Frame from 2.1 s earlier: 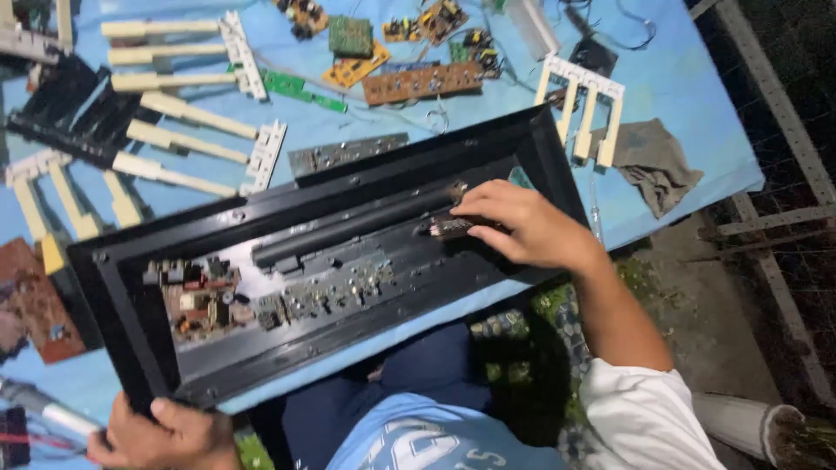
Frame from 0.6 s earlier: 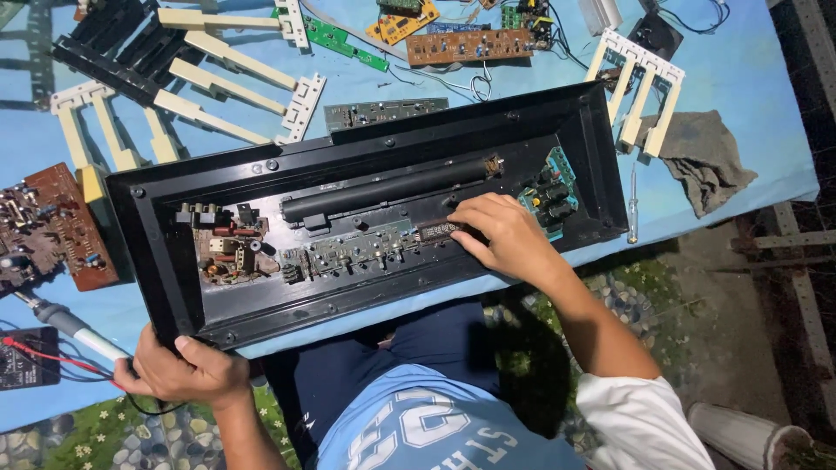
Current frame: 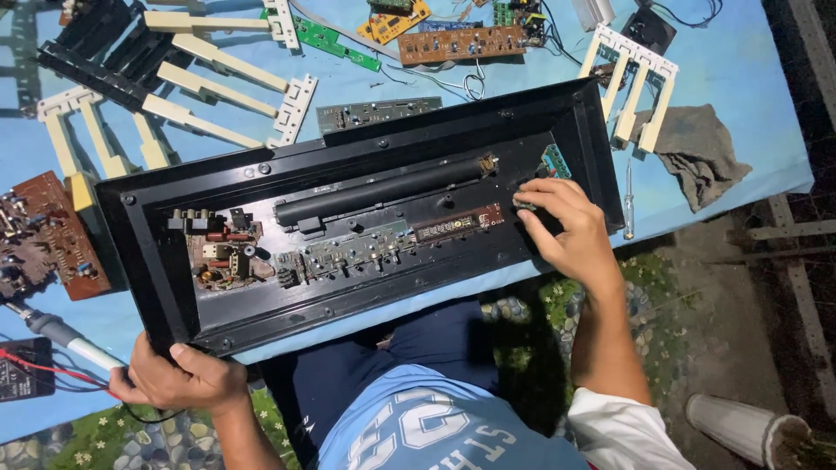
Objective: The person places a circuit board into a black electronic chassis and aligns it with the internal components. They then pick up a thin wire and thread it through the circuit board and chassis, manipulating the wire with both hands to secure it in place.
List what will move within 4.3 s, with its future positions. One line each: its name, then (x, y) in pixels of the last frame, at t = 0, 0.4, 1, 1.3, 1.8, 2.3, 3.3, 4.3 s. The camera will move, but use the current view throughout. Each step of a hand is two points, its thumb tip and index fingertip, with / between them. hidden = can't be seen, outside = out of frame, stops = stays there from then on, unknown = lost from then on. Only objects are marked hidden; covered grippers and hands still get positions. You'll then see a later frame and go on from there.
black plastic chassis: (361, 219) (357, 218) (360, 217) (364, 212) (358, 213) (357, 213) (360, 218) (363, 252)
teal circuit board with capacitors: (546, 187) (549, 196) (551, 197) (551, 197) (547, 200) (544, 205) (530, 215) (530, 215)
left hand: (172, 348)/(158, 327) (177, 347)/(159, 331) (182, 336)/(154, 323) (189, 333)/(163, 316) (180, 332)/(157, 319) (183, 334)/(157, 322) (185, 340)/(159, 326) (169, 370)/(153, 359)
right hand: (524, 215)/(519, 197) (564, 203)/(580, 173) (604, 197)/(614, 180) (606, 205)/(629, 182) (570, 206)/(579, 180) (531, 232)/(558, 190) (580, 214)/(614, 177) (587, 128)/(603, 98)

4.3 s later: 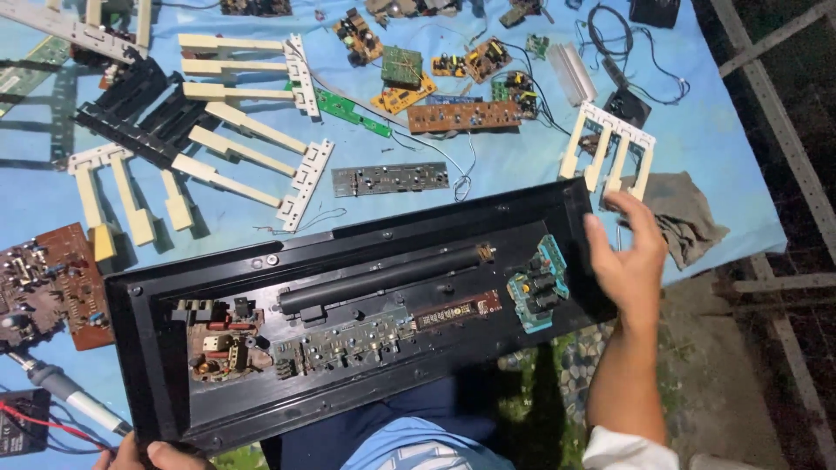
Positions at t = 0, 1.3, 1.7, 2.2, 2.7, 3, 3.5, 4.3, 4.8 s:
long gray-green circuit board: (391, 179) (391, 179) (391, 179) (380, 186) (383, 180) (396, 177) (330, 380) (293, 417) (288, 419)
left hand: (163, 448)/(146, 435) (156, 452)/(134, 435) (158, 452)/(140, 433) (152, 455)/(135, 437) (158, 447)/(134, 430) outside/(105, 468) (240, 443)/(308, 379) (211, 454)/(295, 391) (213, 447)/(295, 394)
right hand: (588, 225)/(604, 198) (392, 154)/(393, 147) (410, 138)/(418, 141) (440, 177)/(437, 157) (423, 189)/(412, 160) (435, 192)/(419, 157) (393, 408)/(385, 359) (464, 325)/(461, 315) (481, 320)/(463, 301)

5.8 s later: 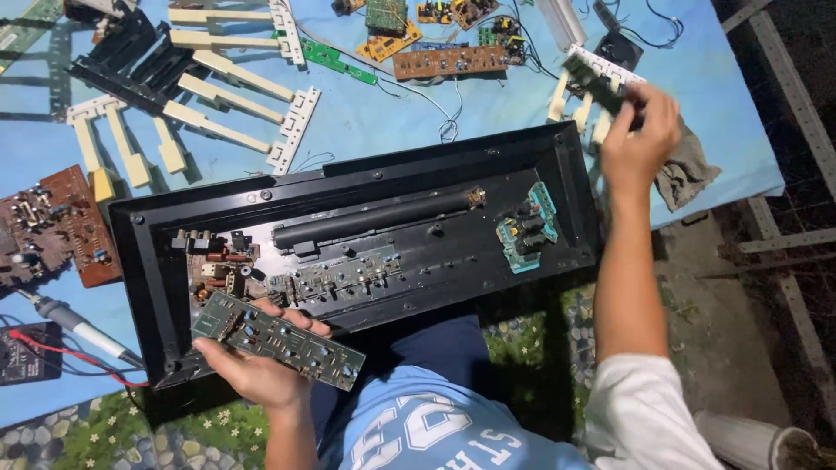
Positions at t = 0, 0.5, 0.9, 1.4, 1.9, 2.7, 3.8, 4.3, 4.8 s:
narrow brown display circuit board: (598, 86) (586, 102) stops
long gray-green circuit board: (280, 341) (323, 287) (426, 237) (452, 237) (447, 245) (445, 250) (436, 252) (440, 255) (456, 250)
left hand: (199, 341)/(276, 307) (246, 292)/(309, 252) (342, 264)/(362, 231) (334, 283)/(335, 270) (373, 283)/(364, 267) (393, 291)/(372, 258) (383, 296)/(367, 259) (368, 294)/(371, 249) (409, 292)/(407, 255)
right hand: (623, 112)/(623, 92) (456, 274)/(451, 227) (475, 264)/(466, 226) (503, 247)/(490, 214) (495, 251)/(480, 221) (487, 258)/(476, 233) (484, 259)/(475, 232) (485, 261)/(475, 231) (495, 266)/(486, 224)

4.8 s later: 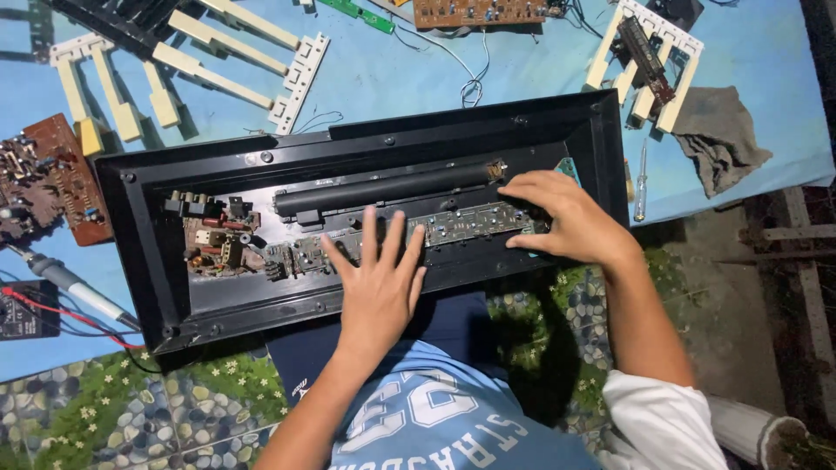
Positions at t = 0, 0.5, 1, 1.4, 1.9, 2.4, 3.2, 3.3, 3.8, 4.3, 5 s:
long gray-green circuit board: (473, 222) (473, 219) (473, 219) (473, 219) (473, 219) (473, 219) (473, 219) (473, 219) (473, 219) (460, 225) (456, 228)
teal circuit board with capacitors: (562, 180) (557, 204) (557, 202) (558, 200) (572, 180) (566, 188) (564, 200) (561, 203) stops
left hand: (420, 264)/(419, 224) (431, 267)/(420, 227) (431, 267)/(420, 229) (430, 267)/(419, 229) (430, 266)/(421, 229) (430, 267)/(420, 231) (430, 268)/(420, 229) (429, 268)/(420, 229) (412, 283)/(400, 243) (409, 286)/(401, 247) (407, 285)/(397, 241)
right hand: (513, 240)/(507, 195) (538, 235)/(535, 186) (550, 230)/(544, 185) (547, 229)/(550, 196) (555, 211)/(564, 182) (550, 211)/(557, 182) (554, 228)/(562, 188) (548, 227)/(556, 190) (541, 226)/(552, 186) (473, 238)/(466, 213) (470, 240)/(465, 214)

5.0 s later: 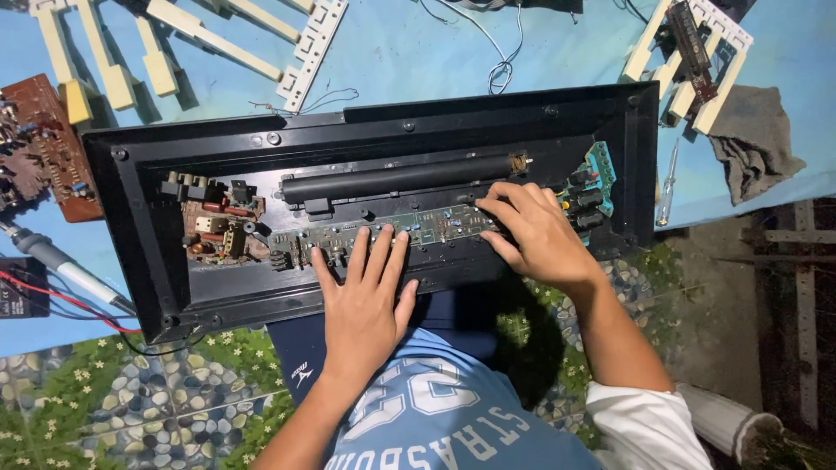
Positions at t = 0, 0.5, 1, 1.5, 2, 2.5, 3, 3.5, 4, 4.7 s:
long gray-green circuit board: (470, 221) (473, 218) (486, 219) (485, 218) (494, 217) stops
left hand: (415, 279)/(407, 232) (416, 280)/(407, 233) (417, 277)/(407, 232) (419, 278)/(408, 233) (422, 276)/(407, 232) (426, 276)/(411, 230) (427, 277)/(410, 230) (426, 278)/(410, 231) (425, 278)/(414, 230) (425, 272)/(428, 232)
right hand: (485, 234)/(481, 207) (447, 246)/(445, 216) (418, 255)/(409, 229) (430, 246)/(424, 234) (563, 223)/(600, 179) (568, 224)/(607, 187) (565, 227)/(604, 191) (574, 223)/(607, 200) (575, 217)/(608, 205) (575, 215)/(611, 207)

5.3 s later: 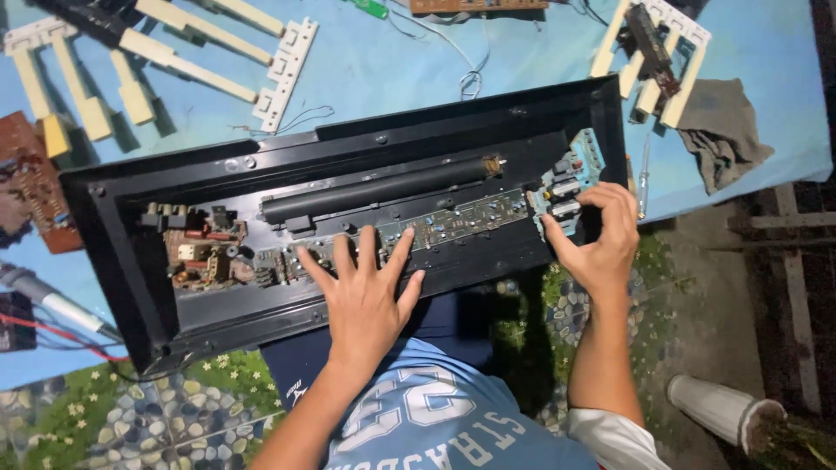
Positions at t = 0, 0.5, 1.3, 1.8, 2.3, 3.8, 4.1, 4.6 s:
left hand: (418, 269)/(409, 231) (397, 271)/(396, 235) (391, 277)/(390, 242) (405, 279)/(408, 242) (422, 274)/(413, 234) stops
right hand: (545, 213)/(580, 201) (467, 242)/(466, 221) (431, 255)/(419, 229) (544, 211)/(572, 175) (543, 220)/(574, 183) (542, 236)/(576, 180) (543, 240)/(573, 186) (538, 236)/(571, 200)

